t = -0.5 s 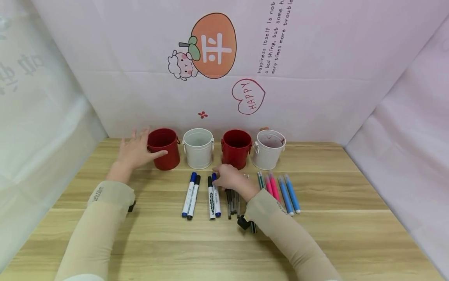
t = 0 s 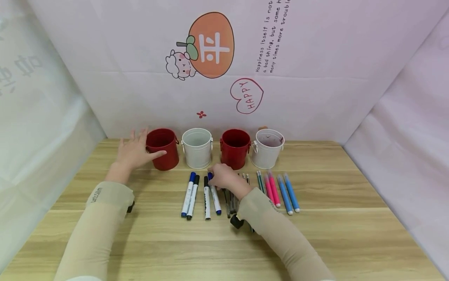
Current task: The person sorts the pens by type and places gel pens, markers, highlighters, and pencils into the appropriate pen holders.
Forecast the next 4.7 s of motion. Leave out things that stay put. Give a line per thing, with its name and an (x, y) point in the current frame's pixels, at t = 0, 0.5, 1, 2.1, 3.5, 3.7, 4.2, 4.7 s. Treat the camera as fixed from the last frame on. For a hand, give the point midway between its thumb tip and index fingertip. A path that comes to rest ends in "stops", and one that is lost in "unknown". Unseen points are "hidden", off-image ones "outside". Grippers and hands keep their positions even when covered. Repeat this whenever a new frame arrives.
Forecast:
blue-capped white marker: (215, 194) (215, 193) (217, 191) (213, 178) (195, 130) (192, 128) (184, 130) (175, 135)
right hand: (212, 176) (212, 179) (212, 177) (211, 162) (208, 118) (206, 118) (199, 121) (191, 125)

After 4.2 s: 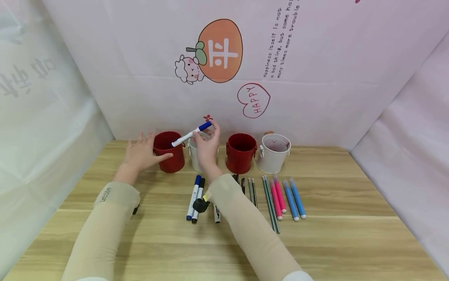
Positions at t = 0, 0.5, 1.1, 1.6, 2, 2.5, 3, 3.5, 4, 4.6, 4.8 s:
blue-capped white marker: (192, 133) (182, 138) (173, 146) stops
right hand: (206, 125) (198, 128) (190, 137) (194, 137) (198, 139) (199, 148) (206, 157) (215, 166) (219, 174) (218, 179) (216, 181)

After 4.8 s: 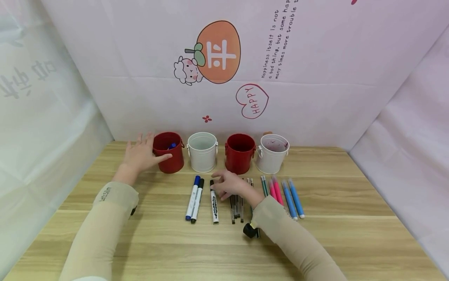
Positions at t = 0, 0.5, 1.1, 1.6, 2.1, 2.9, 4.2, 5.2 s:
black-capped marker with bold lettering: (213, 201) (212, 202) (214, 201) (216, 197) (217, 194) (215, 170) (202, 134) (187, 134)
right hand: (215, 181) (213, 185) (213, 186) (216, 180) (216, 177) (216, 153) (216, 123) (201, 128)

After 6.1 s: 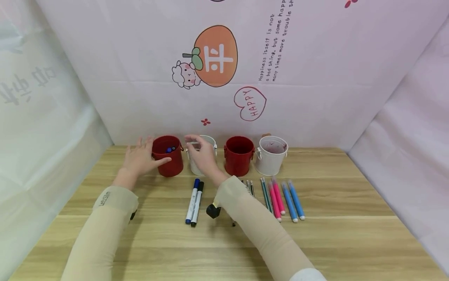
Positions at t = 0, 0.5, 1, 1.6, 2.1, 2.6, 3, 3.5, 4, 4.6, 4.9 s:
black-capped marker with black end: (197, 204) (197, 204) (197, 204) (197, 204) (197, 204) (197, 204) (197, 204) (203, 201) (208, 198) stops
right hand: (190, 141) (197, 141) (200, 150) (206, 165) (208, 175) (203, 183) (202, 186) (205, 185) (208, 183) stops

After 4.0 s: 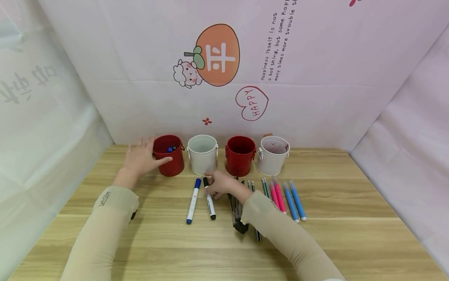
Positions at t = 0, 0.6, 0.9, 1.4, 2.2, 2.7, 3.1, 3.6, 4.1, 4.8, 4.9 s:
black-capped marker with black end: (209, 198) (211, 198) (212, 198) (215, 194) (217, 173) (213, 162) (205, 149) (203, 137) (197, 133) (170, 144) (170, 144)
right hand: (209, 183) (209, 185) (210, 184) (213, 181) (216, 159) (214, 147) (214, 135) (217, 126) (211, 126) (195, 135) (195, 137)

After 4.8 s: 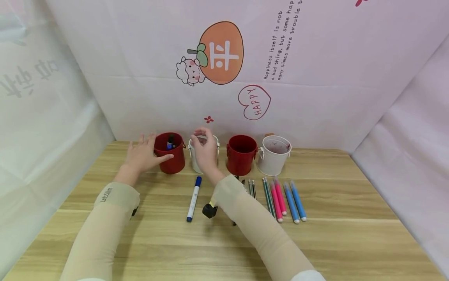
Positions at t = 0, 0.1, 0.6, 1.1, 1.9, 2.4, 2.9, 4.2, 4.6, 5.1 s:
right hand: (197, 133) (196, 134) (193, 138) (195, 140) (199, 162) (203, 170) (203, 175) (199, 184) (201, 182) (203, 181)

